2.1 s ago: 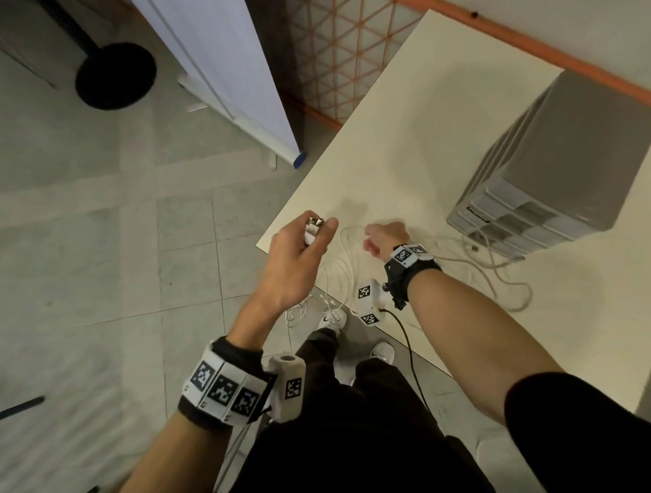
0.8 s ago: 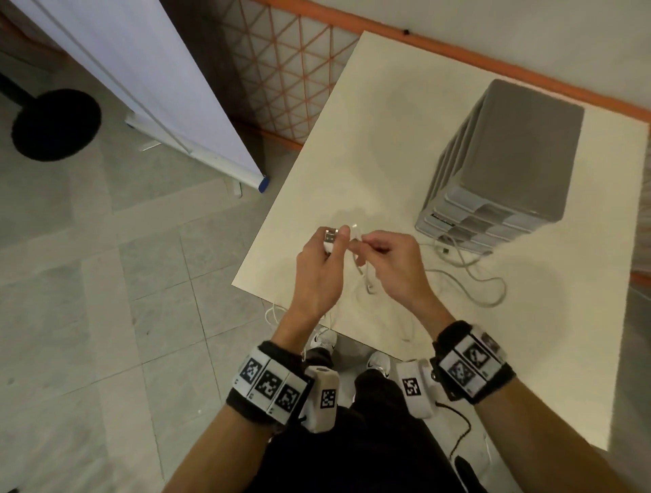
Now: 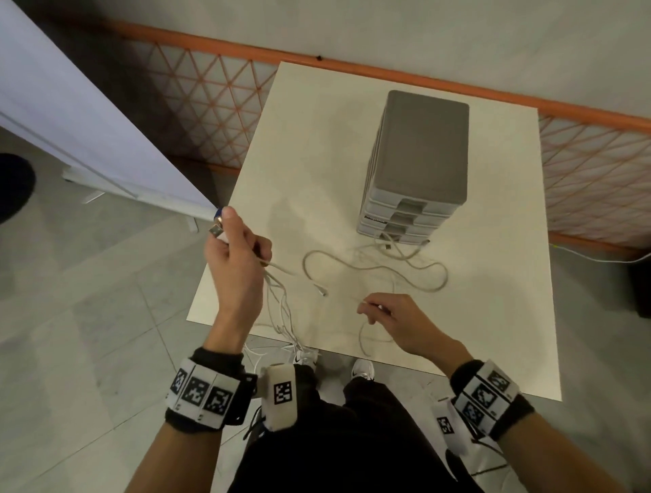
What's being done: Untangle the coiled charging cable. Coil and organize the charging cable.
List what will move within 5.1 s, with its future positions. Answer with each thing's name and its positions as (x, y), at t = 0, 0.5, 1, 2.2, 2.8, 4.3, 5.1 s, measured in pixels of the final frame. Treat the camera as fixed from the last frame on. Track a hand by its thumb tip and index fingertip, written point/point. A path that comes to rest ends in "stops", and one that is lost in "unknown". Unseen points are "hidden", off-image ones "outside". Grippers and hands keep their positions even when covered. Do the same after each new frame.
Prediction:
bunch of white charging cables: (279, 300) (342, 270) (265, 303) (180, 378) (229, 364) (306, 337) (265, 330)
left hand: (229, 209)/(240, 246) (375, 277)/(364, 271) (243, 216)/(245, 251) (147, 313)/(156, 330) (202, 298)/(208, 310) (287, 250)/(292, 271) (218, 247)/(226, 290)
right hand: (361, 306)/(360, 319) (375, 271)/(382, 295) (379, 311)/(378, 321) (299, 333)/(303, 349) (319, 323)/(314, 326) (297, 284)/(297, 286) (311, 335)/(308, 335)

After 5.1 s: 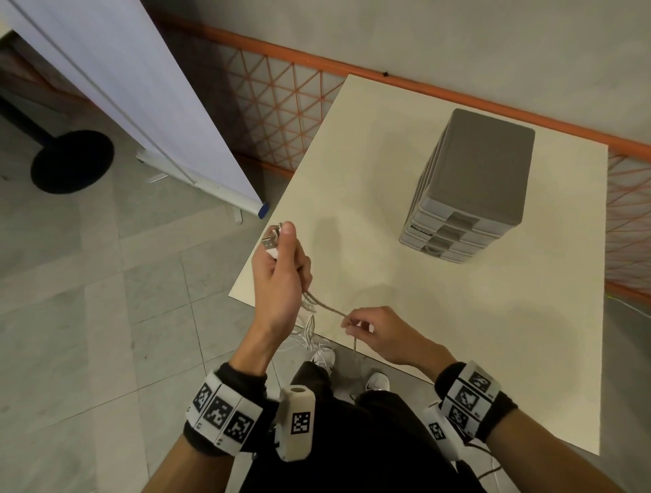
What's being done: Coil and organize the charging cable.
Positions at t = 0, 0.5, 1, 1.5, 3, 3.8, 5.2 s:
bunch of white charging cables: (308, 310) (334, 325) (394, 252) (413, 229) (545, 301) (506, 305) (436, 229)
left hand: (285, 223)/(287, 262) (312, 177)/(328, 220) (346, 146)/(380, 187) (337, 119)/(364, 157) (517, 236)/(503, 231) (475, 201)/(461, 224) (443, 192)/(455, 207)
right hand: (346, 326)/(342, 326) (329, 288)/(335, 314) (396, 254)/(385, 283) (440, 241)/(424, 269) (498, 192)/(509, 229) (483, 202)/(489, 236) (428, 249)/(425, 244)

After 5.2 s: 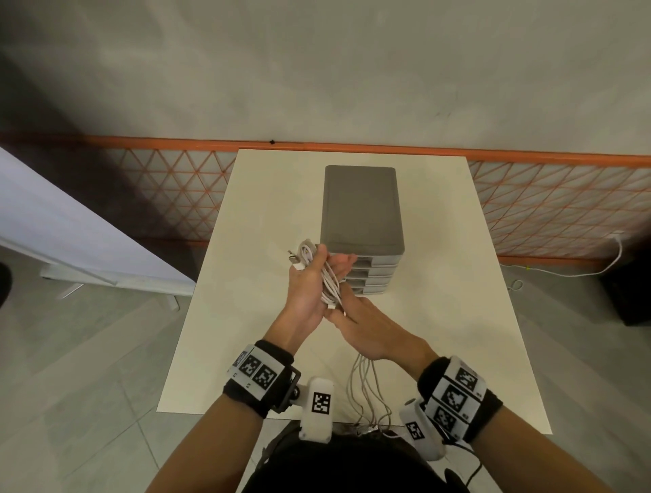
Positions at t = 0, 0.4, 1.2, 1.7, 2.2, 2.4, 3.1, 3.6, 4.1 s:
bunch of white charging cables: (328, 285) (326, 281) (356, 284) (356, 312) (345, 284) (343, 280) (316, 235) (315, 247) (317, 243)
left hand: (324, 249)/(337, 260) (320, 229)/(322, 262) (369, 316)/(355, 277) (358, 291)/(372, 289) (359, 271)/(358, 286) (361, 268)/(352, 291) (305, 219)/(307, 240) (343, 232)/(326, 246) (346, 239)/(325, 256)
right hand: (324, 306)/(324, 300) (333, 292)/(335, 309) (361, 269)/(371, 295) (319, 272)/(365, 276) (331, 246)/(367, 266) (326, 247)/(369, 265) (347, 265)/(346, 283) (330, 288)/(333, 296) (347, 288)/(361, 240)

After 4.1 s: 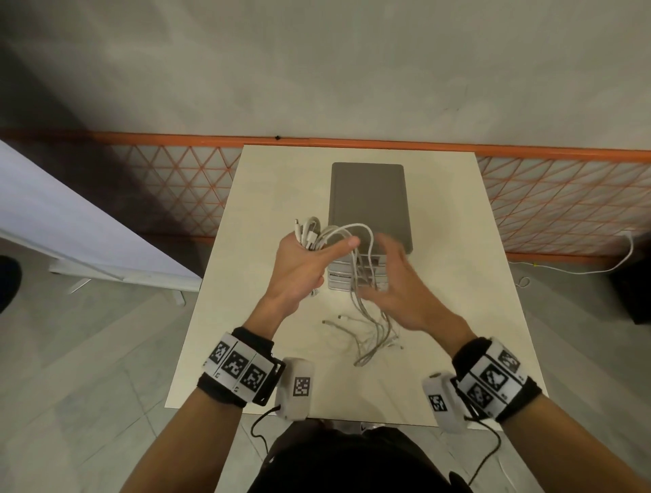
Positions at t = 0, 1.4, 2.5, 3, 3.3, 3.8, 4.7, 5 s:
bunch of white charging cables: (325, 244) (327, 253) (325, 257) (345, 270) (355, 280) (360, 307) (358, 292) (318, 240)
left hand: (354, 239)/(333, 257) (332, 225)/(335, 238) (331, 206)/(322, 233) (381, 299)/(355, 269) (367, 298)/(369, 277) (379, 289)/(385, 291) (378, 285)/(376, 292) (327, 230)/(320, 251)
right hand: (355, 289)/(369, 240) (338, 289)/(337, 296) (328, 296)/(340, 307) (376, 285)/(381, 304) (333, 244)/(375, 270) (331, 257)/(376, 264) (331, 259)/(366, 271) (359, 248)/(352, 264)

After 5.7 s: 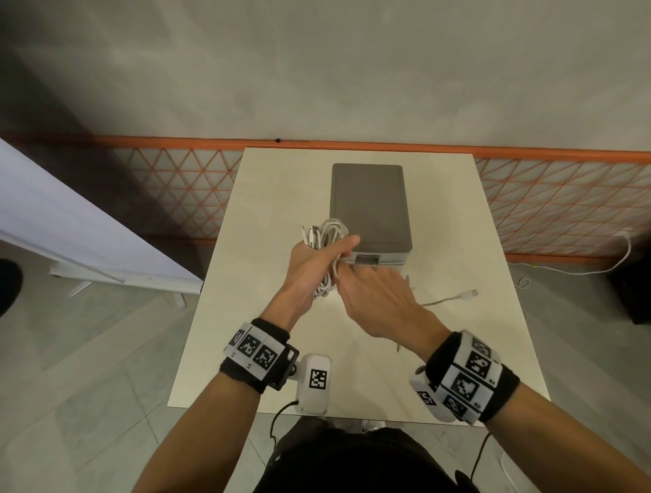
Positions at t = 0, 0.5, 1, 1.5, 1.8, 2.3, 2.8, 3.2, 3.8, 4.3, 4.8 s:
bunch of white charging cables: (325, 252) (335, 254) (337, 251) (342, 254) (343, 241) (314, 231) (353, 277) (354, 286) (351, 284) (349, 274) (316, 239)
left hand: (357, 239)/(348, 252) (347, 241)/(351, 252) (358, 237)/(354, 227) (358, 229)/(349, 246) (367, 237)/(364, 238) (325, 214)/(323, 222) (382, 299)/(367, 278) (372, 304)/(369, 279) (372, 280)/(369, 289) (373, 275)/(367, 282) (333, 232)/(321, 247)
right hand: (345, 280)/(343, 276) (327, 303)/(317, 275) (331, 289)/(337, 285) (342, 294)/(342, 290) (341, 285)/(343, 283) (337, 294)/(348, 319) (390, 283)/(384, 301) (326, 273)/(373, 291) (327, 249)/(377, 262) (331, 228)/(364, 250) (358, 233)/(358, 254)

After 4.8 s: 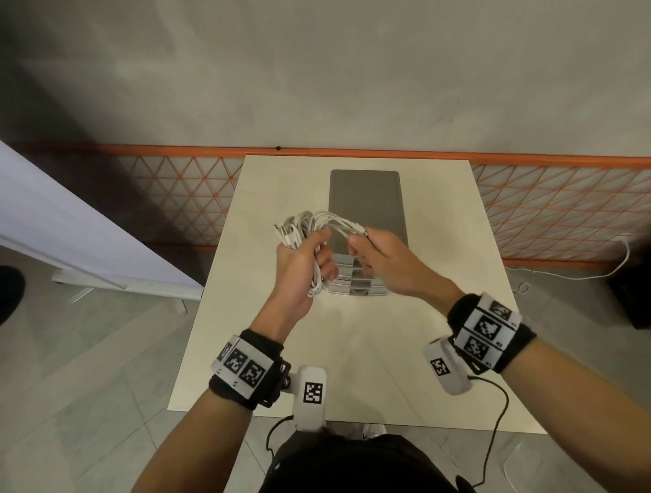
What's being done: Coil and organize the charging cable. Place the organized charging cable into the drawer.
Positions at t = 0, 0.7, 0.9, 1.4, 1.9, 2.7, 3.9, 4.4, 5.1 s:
bunch of white charging cables: (313, 242) (323, 262) (314, 259) (323, 251) (300, 245) (320, 257) (344, 285) (354, 278) (359, 301)
left hand: (330, 235)/(318, 249) (348, 248)/(340, 258) (335, 248)/(334, 251) (339, 238)/(333, 248) (316, 233)/(310, 242) (339, 245)/(334, 251) (367, 284)/(350, 253) (381, 275)/(373, 263) (363, 268)/(367, 285)
right hand: (354, 236)/(355, 256) (345, 280)/(341, 268) (333, 283)/(323, 273) (350, 249)/(330, 244) (357, 270)/(361, 268) (346, 276)/(352, 255) (337, 311)/(326, 298) (337, 302)/(334, 284) (343, 323)/(340, 311)

